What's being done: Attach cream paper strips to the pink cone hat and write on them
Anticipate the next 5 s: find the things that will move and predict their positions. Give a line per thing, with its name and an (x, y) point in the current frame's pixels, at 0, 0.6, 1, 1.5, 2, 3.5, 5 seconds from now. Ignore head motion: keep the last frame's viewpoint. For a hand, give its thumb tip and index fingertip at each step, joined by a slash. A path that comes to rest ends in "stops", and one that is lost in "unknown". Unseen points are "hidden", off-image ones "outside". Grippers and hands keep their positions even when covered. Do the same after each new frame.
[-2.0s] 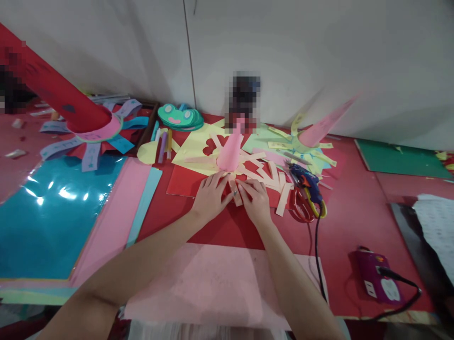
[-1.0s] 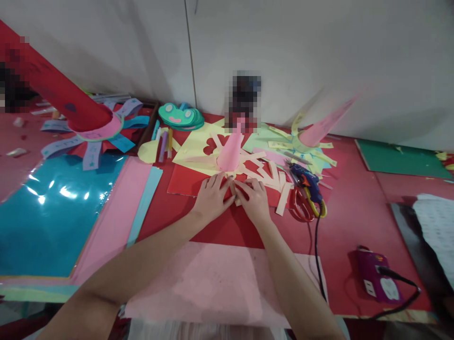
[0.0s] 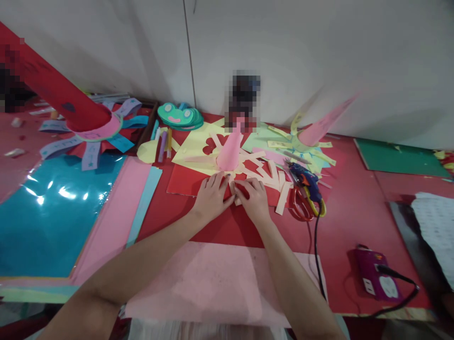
left hand: (233, 194)/(229, 176) (233, 193)/(229, 176) (234, 194)/(229, 176) (236, 197)/(232, 176) (235, 197)/(231, 176) (226, 189)/(224, 175) (224, 190)/(225, 176)
right hand: (237, 187)/(234, 182) (237, 187)/(235, 181) (237, 191)/(234, 184) (240, 188)/(235, 183) (240, 187)/(235, 184) (230, 189)/(229, 178) (229, 190)/(226, 178)

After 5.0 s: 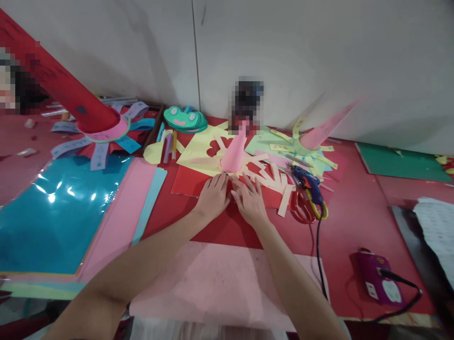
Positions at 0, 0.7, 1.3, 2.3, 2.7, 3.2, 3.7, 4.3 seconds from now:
left hand: (227, 192)/(228, 177) (228, 190)/(228, 177) (233, 191)/(236, 180) (237, 202)/(238, 188) (238, 203)/(239, 188) (230, 190)/(238, 186) (234, 193)/(240, 188) (238, 195)/(240, 190)
right hand: (232, 191)/(230, 180) (238, 191)/(230, 180) (250, 185)/(245, 182) (251, 182)/(246, 180) (254, 182)/(250, 180) (254, 183)/(250, 179) (252, 183)/(248, 180) (248, 184)/(245, 181)

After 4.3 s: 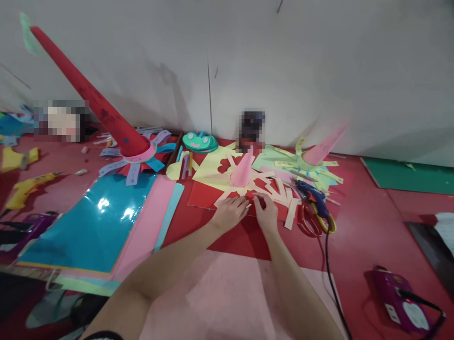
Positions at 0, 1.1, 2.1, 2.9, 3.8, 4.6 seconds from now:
pink paper cone hat with cream strips: (242, 175) (242, 175) (244, 162) (242, 173) stops
left hand: (247, 206)/(248, 202) (242, 170)/(239, 160) (248, 142)/(241, 128) (246, 219)/(249, 201) (235, 194)/(239, 195) (238, 200)/(241, 192)
right hand: (256, 197)/(253, 194) (286, 193)/(281, 188) (289, 189)/(283, 181) (280, 191)/(275, 187) (249, 198)/(245, 195) (244, 201)/(243, 190)

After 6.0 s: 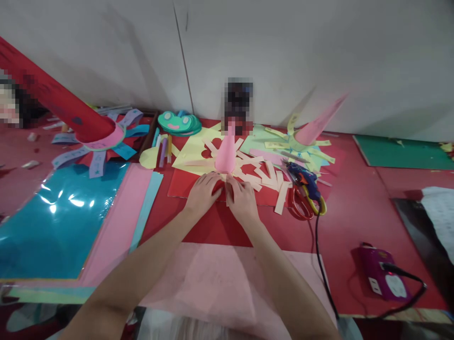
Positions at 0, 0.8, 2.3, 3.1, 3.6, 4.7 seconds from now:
right hand: (230, 190)/(228, 177) (230, 188)/(229, 177) (231, 187)/(229, 187) (230, 188)/(228, 187) (231, 187)/(230, 180) (231, 187)/(228, 181)

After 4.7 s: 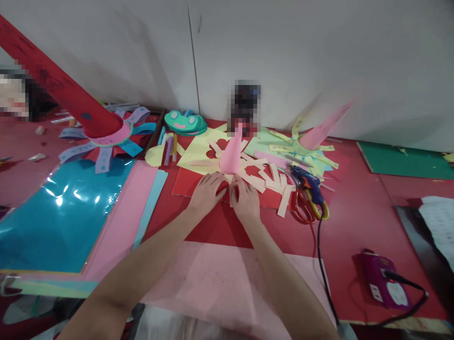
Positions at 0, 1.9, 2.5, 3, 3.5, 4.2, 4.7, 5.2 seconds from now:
blue hot glue gun: (309, 181) (307, 182) (339, 182) (331, 190) stops
right hand: (234, 188)/(232, 182) (306, 192)/(310, 198) (337, 197)/(337, 201) (332, 201)/(336, 204) (326, 197)/(341, 197) (238, 187)/(237, 176) (234, 188)/(236, 173) (234, 186)/(236, 172)

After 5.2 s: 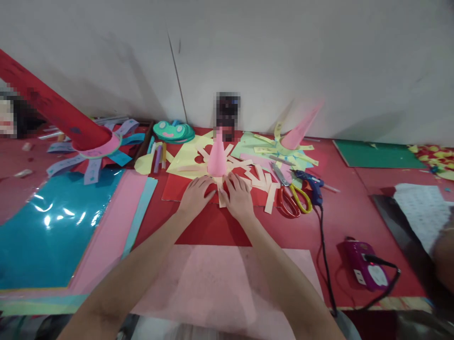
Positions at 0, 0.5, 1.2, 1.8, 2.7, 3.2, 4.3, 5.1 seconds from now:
pink paper cone hat with cream strips: (217, 161) (217, 161) (219, 160) (206, 152) (208, 153) (207, 153) (214, 158) (220, 167)
left hand: (212, 189)/(215, 184) (212, 189)/(215, 183) (219, 157)/(209, 138) (208, 142)/(197, 125) (212, 144)/(201, 126) (211, 142)/(199, 124) (220, 150)/(211, 133) (227, 164)/(222, 145)
right hand: (222, 189)/(224, 176) (223, 189)/(223, 176) (227, 186)/(227, 173) (255, 178)/(252, 174) (247, 164)/(248, 166) (259, 166)/(259, 169) (251, 183)/(250, 176) (256, 173)/(250, 178)

